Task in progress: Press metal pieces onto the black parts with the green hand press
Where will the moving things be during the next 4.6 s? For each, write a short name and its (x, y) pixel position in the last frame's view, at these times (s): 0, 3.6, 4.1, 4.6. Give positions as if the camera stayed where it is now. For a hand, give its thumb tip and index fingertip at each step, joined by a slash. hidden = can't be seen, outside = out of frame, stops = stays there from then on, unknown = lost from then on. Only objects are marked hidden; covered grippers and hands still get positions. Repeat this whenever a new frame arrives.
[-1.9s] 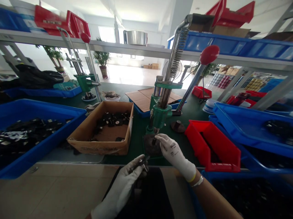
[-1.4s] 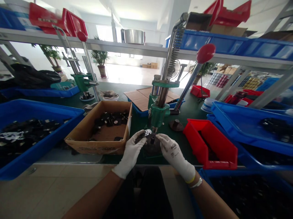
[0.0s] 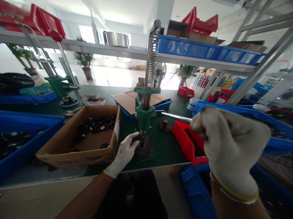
left hand: (138, 141)/(139, 135) (109, 118)/(110, 116) (106, 116)/(109, 120) unknown

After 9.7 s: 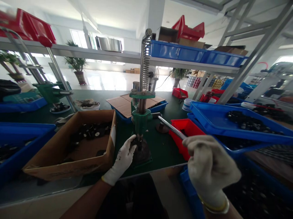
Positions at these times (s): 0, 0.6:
press lever with red ball knob: (178, 132) (166, 143)
right hand: (195, 145)/(187, 153) (169, 166)/(172, 180)

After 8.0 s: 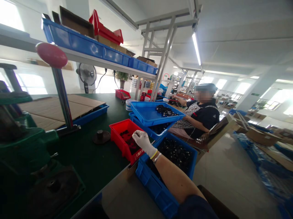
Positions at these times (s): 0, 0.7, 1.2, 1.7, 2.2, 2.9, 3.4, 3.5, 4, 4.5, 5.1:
black plastic part with metal fitting: hidden outside outside outside outside outside outside outside outside (28, 188) (34, 184)
right hand: (135, 133)/(136, 137) (65, 173)/(65, 176) (68, 170)/(67, 174) (77, 189)/(69, 187) (81, 181)/(79, 184) outside outside outside outside (86, 210)/(84, 210) (96, 205)/(94, 204)

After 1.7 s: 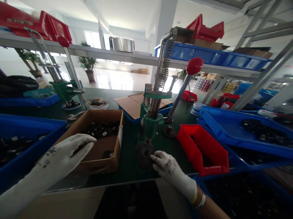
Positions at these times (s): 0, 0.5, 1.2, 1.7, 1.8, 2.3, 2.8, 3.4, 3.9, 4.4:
black plastic part with metal fitting: (108, 155) (106, 153) (122, 170) (138, 186) (141, 189) (139, 173) (138, 145) (139, 144) (140, 145) (141, 145)
left hand: (90, 145)/(91, 143) (105, 157)/(109, 149) (126, 169)/(123, 171) (146, 196)/(144, 188) (139, 186)/(141, 172) (138, 184)/(132, 168) (141, 147)/(137, 140) (142, 147)/(140, 139) stops
right hand: (153, 162)/(149, 157) (157, 159)/(154, 160) (150, 183)/(145, 187) outside (152, 205)/(146, 209) (138, 205)/(133, 209) (162, 184)/(158, 182) (167, 186)/(163, 184) (173, 174)/(168, 172) (177, 133)/(177, 136)

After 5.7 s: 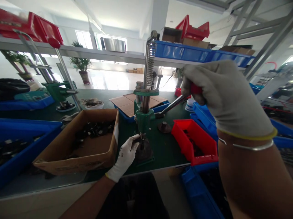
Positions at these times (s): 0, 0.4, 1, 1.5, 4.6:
press lever with red ball knob: (179, 102) (175, 120) (170, 142) (175, 141) (171, 90)
left hand: (138, 142)/(139, 136) (138, 143)/(139, 137) (138, 145)/(138, 139) (138, 145)/(138, 138) (102, 135)/(104, 130)

